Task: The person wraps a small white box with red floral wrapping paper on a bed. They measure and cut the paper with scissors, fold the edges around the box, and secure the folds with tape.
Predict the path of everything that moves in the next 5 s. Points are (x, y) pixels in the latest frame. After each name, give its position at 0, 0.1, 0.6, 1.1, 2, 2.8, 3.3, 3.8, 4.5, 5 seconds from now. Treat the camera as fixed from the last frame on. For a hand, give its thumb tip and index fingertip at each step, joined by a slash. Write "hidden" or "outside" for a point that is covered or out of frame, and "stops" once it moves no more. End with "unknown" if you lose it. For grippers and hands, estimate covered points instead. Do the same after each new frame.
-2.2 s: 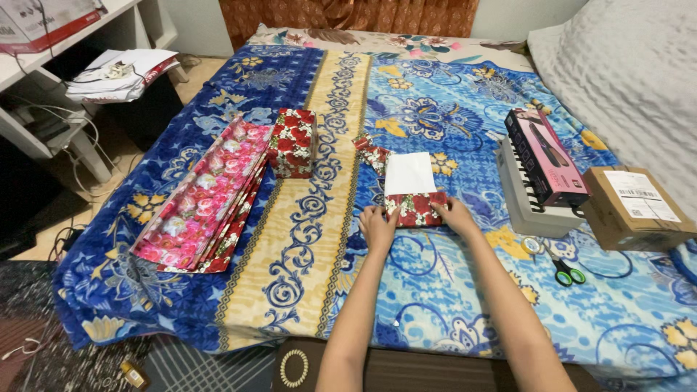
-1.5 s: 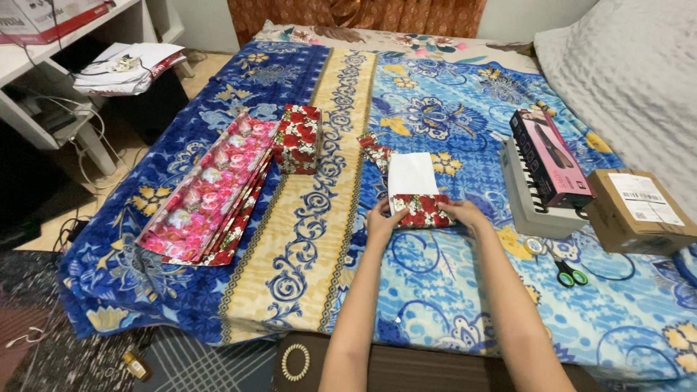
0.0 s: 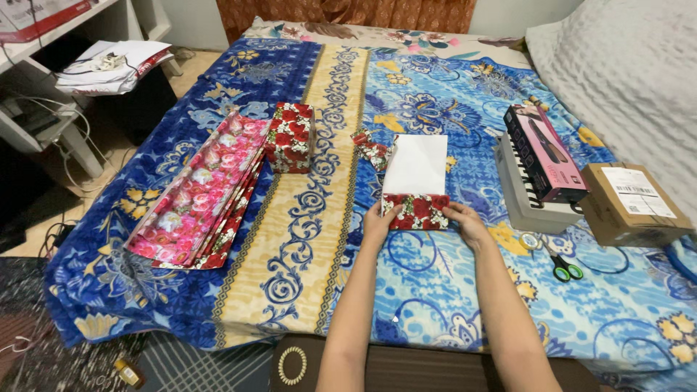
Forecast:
red floral wrapping paper strip with white back: (416, 185) (416, 185) (412, 186) (400, 178) (399, 178) (422, 215) (422, 212) (423, 215) stops
green and black scissors: (560, 262) (560, 262) (560, 262) (560, 262) (560, 262) (560, 262) (560, 262) (560, 262) (560, 264) (532, 232)
left hand: (400, 207)/(395, 201) (397, 207)/(393, 200) (390, 201)/(390, 200) (374, 198)/(385, 198) (374, 197)/(384, 196) (405, 204)/(389, 176) (425, 222)/(403, 196) (421, 217)/(403, 197) (396, 222)/(373, 230) (407, 213)/(387, 210)
right hand: (444, 209)/(439, 204) (443, 209)/(440, 205) (436, 212)/(438, 205) (417, 218)/(427, 202) (416, 218)/(426, 204) (462, 193)/(467, 180) (420, 211)/(416, 192) (437, 207)/(433, 191) (569, 269)/(574, 264) (537, 241)/(538, 240)

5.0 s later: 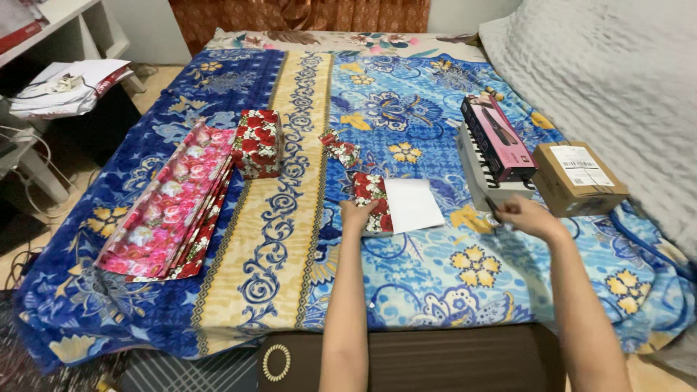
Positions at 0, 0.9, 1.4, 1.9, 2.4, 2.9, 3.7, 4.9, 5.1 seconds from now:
red floral wrapping paper strip with white back: (396, 205) (389, 198) (382, 200) (383, 199) (384, 199) (380, 200) (390, 203) stops
green and black scissors: (493, 208) (408, 180) (405, 182) (404, 183) (416, 179) (439, 171) (444, 158) (452, 155) (454, 153)
left hand: (377, 202)/(359, 201) (367, 200)/(364, 197) (371, 197)/(331, 191) (382, 209)/(341, 179) (380, 209)/(338, 182) (330, 195)/(337, 192) (362, 206)/(317, 195) (357, 213)/(345, 191) (364, 217)/(350, 197)
right hand: (498, 215)/(500, 214) (409, 182)/(397, 183) (406, 187)/(397, 187) (402, 189)/(395, 186) (413, 184)/(411, 183) (427, 184)/(446, 167) (435, 171)/(452, 156) (440, 169)/(458, 158) (440, 165)/(459, 153)

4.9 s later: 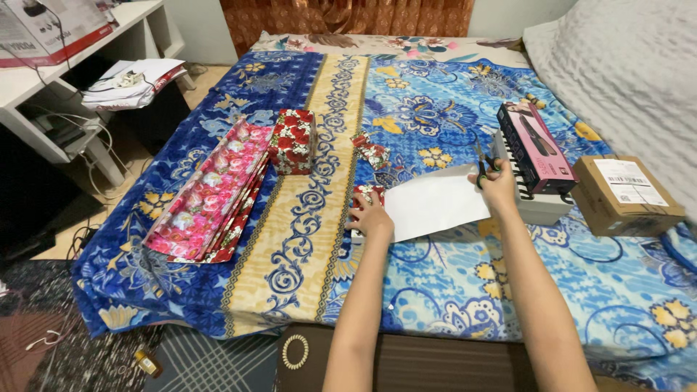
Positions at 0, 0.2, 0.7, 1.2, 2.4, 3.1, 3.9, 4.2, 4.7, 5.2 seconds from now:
red floral wrapping paper strip with white back: (419, 206) (420, 205) (420, 214) (423, 214) (408, 200) (399, 200) (412, 222) (420, 221) (408, 207) (400, 170)
green and black scissors: (484, 163) (486, 161) (497, 156) (397, 199) (388, 202) (398, 200) (414, 177) (417, 169) (427, 198) (414, 230)
left hand: (382, 216)/(371, 193) (389, 220)/(376, 200) (386, 215)/(351, 194) (391, 216)/(345, 203) (366, 209)/(372, 207) (364, 212)/(369, 206) (374, 224)/(378, 214) (375, 227)/(379, 219) (371, 215)/(375, 214) (372, 181)/(376, 174)
right hand: (470, 177)/(490, 167) (470, 173)/(491, 162) (487, 162)/(508, 158) (394, 212)/(403, 207) (387, 219)/(396, 209) (390, 215)/(397, 206) (416, 191)/(425, 171) (429, 184)/(422, 168) (419, 209)/(425, 211) (412, 242)/(414, 250)

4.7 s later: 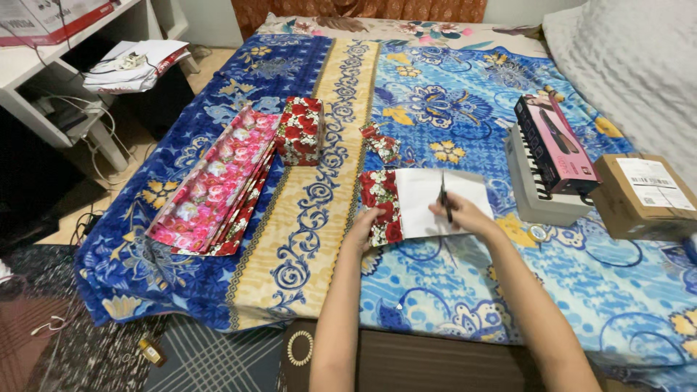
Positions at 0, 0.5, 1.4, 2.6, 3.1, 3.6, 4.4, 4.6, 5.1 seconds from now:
red floral wrapping paper strip with white back: (419, 204) (414, 167) (398, 208) (406, 203) (410, 205) (402, 205) (410, 192) stops
small white box: hidden hidden hidden hidden hidden (368, 231) (414, 216) (412, 221) (419, 218)
green and black scissors: (444, 199) (431, 231) (427, 183) (477, 183) (495, 194) stops
left hand: (381, 212)/(385, 210) (384, 177)/(388, 169) (379, 198)/(380, 203) (385, 221)/(351, 185) (389, 223)/(348, 186) (374, 190)/(362, 180) (389, 189)/(380, 188) (386, 181)/(382, 179) (385, 174)/(385, 171)
right hand: (432, 207)/(438, 209) (424, 241)/(425, 249) (431, 176)/(411, 185) (467, 190)/(501, 177) (497, 204)/(503, 199) (460, 214)/(468, 220) (428, 197)/(430, 193) (433, 191)/(435, 189) (435, 180)/(434, 179)

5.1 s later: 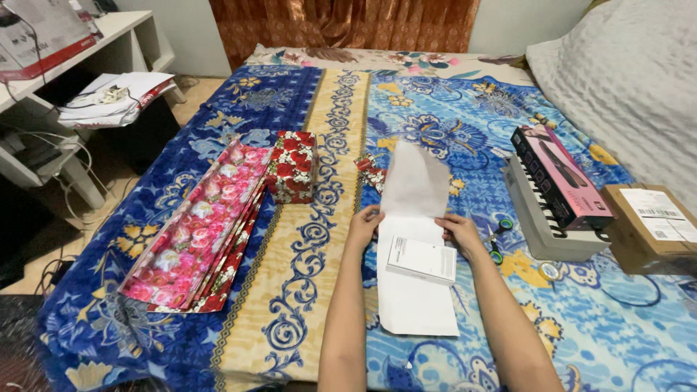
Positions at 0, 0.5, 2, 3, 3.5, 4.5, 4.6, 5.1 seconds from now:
red floral wrapping paper strip with white back: (414, 229) (417, 265) (407, 267) (406, 267) (400, 265) (380, 251) (391, 243) (375, 246)
small white box: (421, 259) hidden hidden (441, 261) (437, 258) (452, 205) (464, 212) (464, 212)
left hand: (384, 214)/(384, 211) (379, 211)/(383, 213) (372, 215)/(372, 215) (367, 213)/(366, 215) (376, 239)/(358, 250) (353, 235)/(346, 221) (395, 246)/(369, 233) (389, 260)/(365, 223)
right hand: (437, 220)/(436, 218) (444, 223)/(434, 219) (376, 214)/(379, 214) (433, 221)/(435, 224) (448, 279)/(442, 239) (446, 222)/(468, 202) (426, 226)/(430, 206) (448, 252)/(448, 237)

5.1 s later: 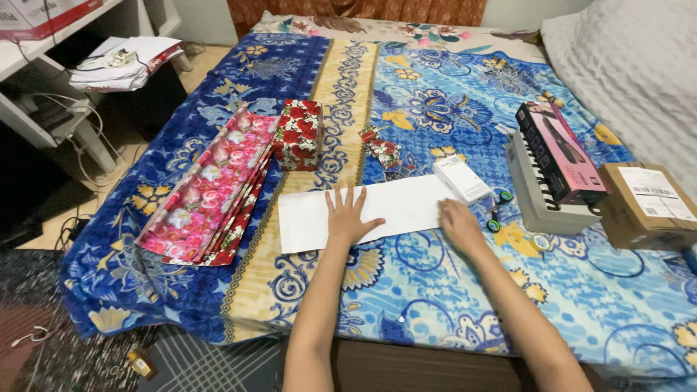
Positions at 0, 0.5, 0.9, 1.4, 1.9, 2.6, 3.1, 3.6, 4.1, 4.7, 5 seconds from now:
green and black scissors: (495, 210) (495, 220) (492, 220) (447, 226) (406, 246) (406, 237) (406, 237) (405, 237) (404, 236) (403, 233) (403, 228)
left hand: (385, 222)/(363, 187) (381, 228)/(387, 237) (378, 241)/(385, 246) (384, 232)/(382, 237) (382, 225)/(383, 216) stops
right hand: (441, 217)/(443, 204) (489, 234)/(506, 206) (488, 235)/(511, 230) (447, 232)/(441, 241) (406, 243)/(407, 269) (404, 234)/(407, 257) (401, 234)/(405, 256) (401, 235)/(405, 255) (398, 233)/(403, 253) (397, 228)/(404, 249) (396, 224)/(402, 246)

